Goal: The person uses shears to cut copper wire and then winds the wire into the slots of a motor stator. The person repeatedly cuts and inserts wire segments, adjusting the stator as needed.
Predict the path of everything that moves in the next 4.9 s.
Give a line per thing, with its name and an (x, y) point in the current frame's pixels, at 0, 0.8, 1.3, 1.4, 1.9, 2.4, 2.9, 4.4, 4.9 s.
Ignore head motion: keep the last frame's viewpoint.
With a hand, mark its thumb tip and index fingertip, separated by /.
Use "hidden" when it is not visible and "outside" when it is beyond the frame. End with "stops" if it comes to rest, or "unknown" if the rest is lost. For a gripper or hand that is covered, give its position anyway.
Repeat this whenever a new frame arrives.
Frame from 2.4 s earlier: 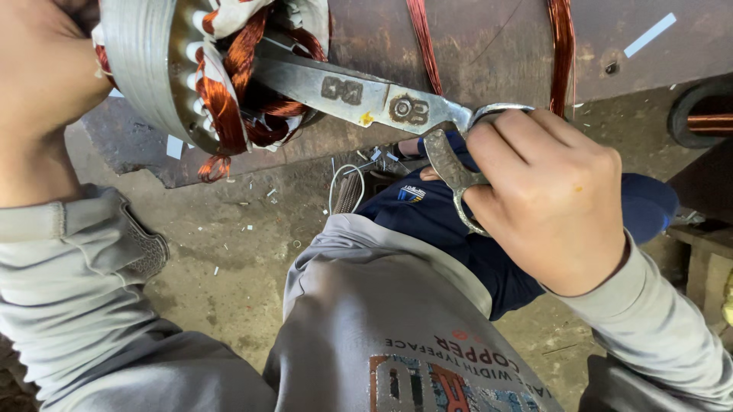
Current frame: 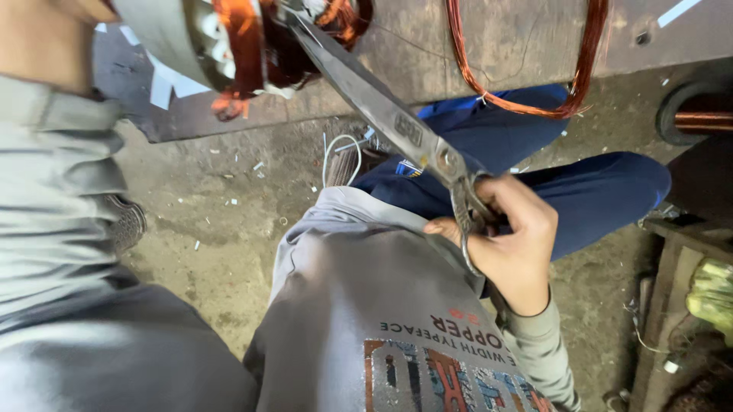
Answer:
large metal shears: (410, 132) (379, 277) (362, 288) (370, 282) (440, 272) (406, 236) (407, 217) (410, 98) hidden
motor stator with copper windings: (218, 29) (207, 96) (203, 85) (189, 94) (188, 15) (199, 27) (194, 17) (185, 30) (163, 37)
left hand: (251, 10)/outside (196, 90)/(198, 72) (200, 73)/(203, 57) (192, 71)/(201, 55) (211, 43)/outside (211, 20)/outside (201, 29)/outside (222, 49)/(267, 7) (196, 54)/(242, 19)
right hand: (429, 222)/(475, 202) (359, 359)/(403, 356) (353, 376)/(385, 358) (357, 370)/(391, 353) (414, 372)/(486, 379) (392, 317)/(460, 325) (397, 295)/(447, 297) (292, 232)/(359, 168) (216, 225)/(245, 156)

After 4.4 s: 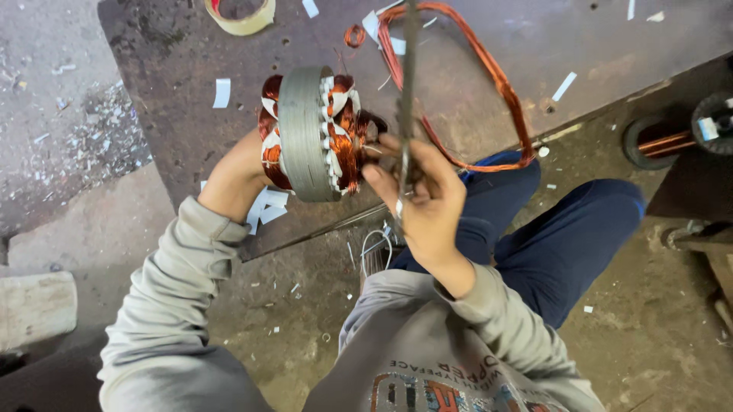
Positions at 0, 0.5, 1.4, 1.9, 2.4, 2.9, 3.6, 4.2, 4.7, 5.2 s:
large metal shears: (407, 114) (404, 49) (425, 29) (472, 85) (395, 175) (366, 162) (406, 192) (411, 196) (419, 192) (392, 174)
motor stator with copper windings: (312, 133) (308, 134) (276, 139) (288, 123) (285, 122) (280, 135) (279, 133) (316, 153) (312, 154) (295, 148)
left hand: (328, 134)/(341, 118) (322, 135)/(335, 122) (354, 178)/(330, 141) (358, 150)/(345, 143) (355, 181)/(352, 144) (355, 190)/(348, 172) (343, 155)/(335, 148) (318, 153)/(321, 130) (310, 120)/(313, 101) (333, 111)/(352, 99)
right hand: (376, 180)/(396, 146) (362, 154)/(369, 130) (383, 145)/(385, 121) (405, 165)/(432, 152) (380, 228)/(427, 189) (364, 223)/(399, 215) (382, 246)/(419, 239) (389, 243)/(425, 241) (396, 241)/(431, 236) (371, 243)/(416, 228)

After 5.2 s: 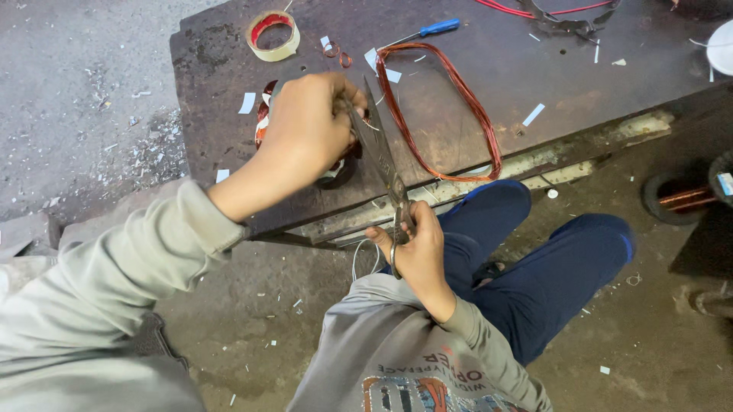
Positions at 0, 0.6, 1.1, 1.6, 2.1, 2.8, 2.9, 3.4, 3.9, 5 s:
large metal shears: (389, 174) (397, 161) (419, 165) (399, 168) (407, 165) (409, 178) (408, 178) (414, 174) (414, 176) (424, 173)
motor stator with copper windings: (307, 135) (295, 122) (295, 125) (297, 126) (294, 126) (289, 124) (289, 124) (293, 126) stops
left hand: (339, 110)/(354, 102) (349, 155)/(332, 99) (363, 146)/(343, 99) (364, 156)/(339, 116) (366, 156)/(326, 107) (362, 157)/(325, 109) (361, 159)/(327, 113) (365, 162)/(335, 123) (365, 161)/(337, 127) (365, 163)/(343, 130)
right hand: (365, 231)/(407, 225) (372, 222)/(426, 215) (399, 222)/(417, 223) (380, 231)/(434, 214) (392, 228)/(445, 217) (394, 236)/(446, 221) (390, 234)/(442, 219) (398, 227)/(442, 225) (401, 223)/(449, 215) (417, 223)/(464, 217)

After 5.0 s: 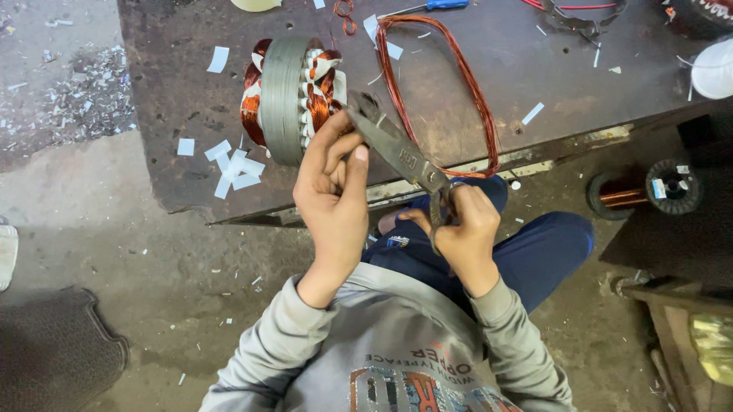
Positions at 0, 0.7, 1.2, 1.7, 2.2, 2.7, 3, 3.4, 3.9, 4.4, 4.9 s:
large metal shears: (415, 164) (415, 245) (427, 247) (425, 246) (419, 233) (413, 251) (413, 239) (398, 247) (414, 243) (404, 244) (405, 236)
left hand: (364, 151)/(342, 113) (367, 149)/(343, 114) (365, 155)/(345, 123) (366, 155)/(352, 136) (365, 155)/(352, 127) (364, 156)/(354, 132) (362, 156)/(352, 128) (354, 152)/(353, 132) (354, 158)/(353, 141) (346, 158)/(346, 140) (344, 161)/(339, 143)
right hand: (403, 214)/(451, 212) (472, 299)/(434, 310) (493, 299)/(452, 317) (463, 309)/(446, 319) (406, 289)/(441, 291) (432, 322)/(423, 322) (403, 311)/(423, 304) (438, 311)/(412, 320) (399, 306)/(423, 300) (390, 306)/(420, 306) (380, 291)/(430, 292)

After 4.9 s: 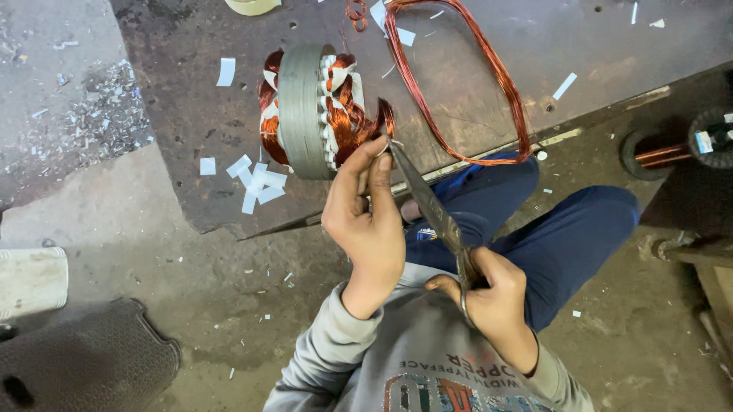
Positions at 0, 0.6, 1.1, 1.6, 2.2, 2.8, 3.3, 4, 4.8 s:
large metal shears: (444, 225) (428, 242) (438, 245) (425, 242) (425, 238) (424, 244) (425, 244) (458, 245) (451, 242)
motor stator with copper windings: (310, 111) (308, 111) (308, 111) (310, 110) (309, 110) (311, 111) (311, 111) (311, 111) (316, 96)
left hand: (381, 162)/(374, 143) (382, 164)/(379, 147) (385, 166)/(384, 151) (384, 163)/(381, 147) (379, 163)/(376, 146) (408, 209)/(387, 177) (401, 189)/(402, 175) (372, 181)/(359, 171) (366, 131)/(370, 109)
right hand: (425, 284)/(476, 280) (455, 318)/(441, 303) (430, 310)/(461, 303) (495, 300)/(441, 315) (438, 312)/(438, 294) (427, 303)/(444, 300) (422, 303)/(442, 298) (453, 302)/(455, 285) (528, 296)/(469, 292)

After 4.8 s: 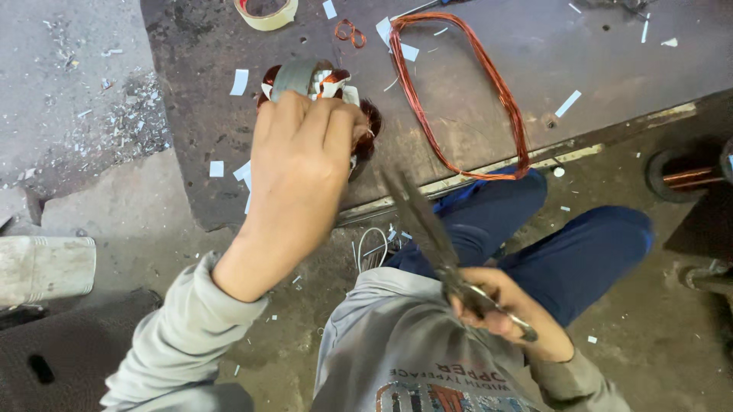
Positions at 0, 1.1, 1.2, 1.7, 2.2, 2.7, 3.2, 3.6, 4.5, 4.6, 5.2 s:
large metal shears: (441, 254) (417, 232) (416, 231) (427, 237) (420, 230) (407, 239) stops
left hand: (349, 143)/(352, 123) (381, 103)/(368, 106) (381, 103)/(368, 107) (383, 102)/(368, 106) (383, 106)/(367, 106) (362, 134)/(354, 128) (355, 136)/(346, 130) (362, 138)/(352, 133) (355, 142)/(350, 135) stops
right hand: (510, 313)/(458, 306) (479, 286)/(434, 319) (477, 282)/(429, 312) (479, 293)/(441, 327) (481, 288)/(439, 312) (433, 307)/(424, 312) (430, 316)/(424, 317) (430, 316)/(416, 309) (423, 324)/(417, 314) (426, 327)/(415, 312) (414, 318)/(417, 308)

